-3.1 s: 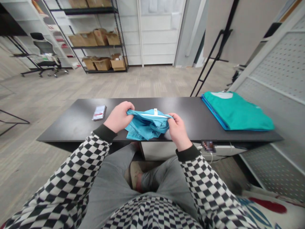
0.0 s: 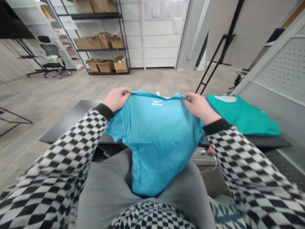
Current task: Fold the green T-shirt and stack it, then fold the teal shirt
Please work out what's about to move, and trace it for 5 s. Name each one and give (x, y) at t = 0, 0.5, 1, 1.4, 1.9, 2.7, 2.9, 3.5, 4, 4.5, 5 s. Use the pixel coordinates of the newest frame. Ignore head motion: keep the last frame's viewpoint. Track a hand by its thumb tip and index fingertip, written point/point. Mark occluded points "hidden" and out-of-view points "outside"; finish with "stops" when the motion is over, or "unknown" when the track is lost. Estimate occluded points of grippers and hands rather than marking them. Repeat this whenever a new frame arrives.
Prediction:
light blue T-shirt: (156, 137) (156, 133) (155, 131) (155, 130) (161, 135) (166, 132) (164, 133) (167, 131) stops
left hand: (130, 96)/(131, 96) (152, 121)/(147, 112) (150, 112)/(145, 105) (147, 114)/(151, 111) (180, 119)/(179, 112) (182, 112)/(179, 106) stops
right hand: (182, 99)/(182, 102) (164, 120)/(168, 113) (166, 111)/(170, 106) (179, 138)/(178, 127) (179, 147)/(177, 134) (190, 122)/(190, 118) (193, 122)/(195, 122) (194, 114)/(199, 117) (191, 112)/(194, 113) unknown

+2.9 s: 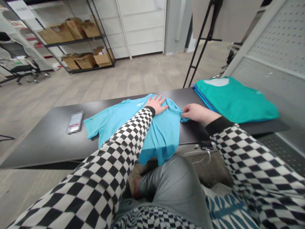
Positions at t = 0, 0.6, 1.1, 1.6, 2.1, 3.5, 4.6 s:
light blue T-shirt: (152, 132) (155, 130) (156, 129) (156, 130) stops
right hand: (182, 115)/(184, 115) (183, 106)/(188, 108) (179, 105)/(182, 106) unknown

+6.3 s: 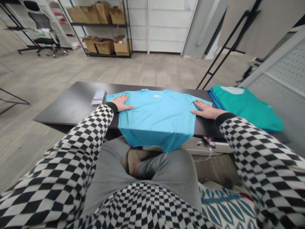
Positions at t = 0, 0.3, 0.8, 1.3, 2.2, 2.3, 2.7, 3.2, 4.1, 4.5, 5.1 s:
left hand: (133, 106)/(127, 95) (121, 101)/(123, 98) (126, 105)/(122, 96) (139, 96)/(134, 91) (160, 98)/(155, 89) (162, 97)/(158, 89) (175, 104)/(174, 95) (178, 99)/(175, 92) (173, 96)/(169, 90) (174, 97)/(168, 89) (174, 96)/(171, 88)
right hand: (192, 110)/(193, 101) (195, 106)/(193, 102) (193, 109)/(195, 102) (202, 107)/(201, 106) (197, 107)/(197, 103) stops

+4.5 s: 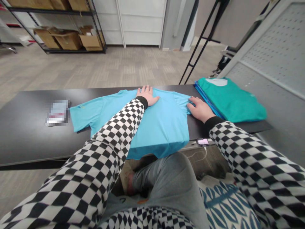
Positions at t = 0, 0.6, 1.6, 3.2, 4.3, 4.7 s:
light blue T-shirt: (147, 125) (147, 126) (142, 124) hidden (131, 130) (134, 130)
left hand: (160, 96)/(152, 87) (160, 96)/(155, 86) (127, 98)/(119, 90) (107, 110)/(98, 101) (102, 117)/(106, 114) (110, 119)/(115, 111)

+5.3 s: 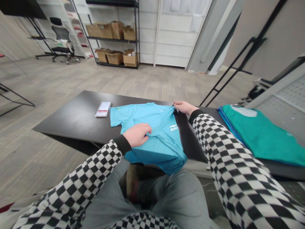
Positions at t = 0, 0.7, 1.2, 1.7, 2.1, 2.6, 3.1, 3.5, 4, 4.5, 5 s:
light blue T-shirt: (154, 136) (153, 135) (153, 135) (154, 139) (159, 143) (160, 147) (159, 145) (156, 145) (154, 122) (150, 137) (149, 136)
left hand: (146, 136)/(150, 135) (149, 129)/(150, 123) (150, 130)/(149, 121) (170, 128)/(171, 121) (179, 132)/(179, 122) (180, 132)/(179, 122) (180, 133)/(179, 121) (171, 135)/(179, 136) (167, 143)/(167, 145) (173, 160)/(171, 165) (171, 160)/(165, 158)
right hand: (174, 108)/(174, 109) (175, 109)/(170, 108) (178, 110)/(174, 107) (181, 167)/(183, 162) (177, 166)/(179, 170) (184, 181)/(180, 178) (159, 222)/(156, 220) (186, 145)/(179, 139) (175, 132)/(172, 126) (173, 129)/(172, 126) (168, 122)/(166, 117)

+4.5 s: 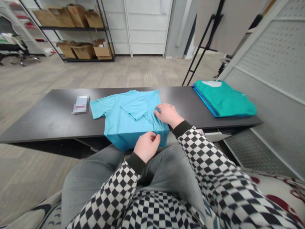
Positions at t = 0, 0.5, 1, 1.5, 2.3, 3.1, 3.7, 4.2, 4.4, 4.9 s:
left hand: (159, 135)/(158, 140) (158, 136)/(153, 137) (153, 138)/(152, 144) (158, 132)/(157, 141) (156, 131)/(155, 132) (150, 123)/(145, 134) (152, 129)/(145, 139) (154, 140)/(149, 138) (155, 141)/(151, 142) (150, 147)/(147, 149)
right hand: (155, 110)/(155, 108) (150, 105)/(148, 101) (150, 105)/(148, 101) (150, 105)/(149, 101) (147, 105)/(150, 98) (150, 102)/(150, 98) (150, 105)/(149, 100) stops

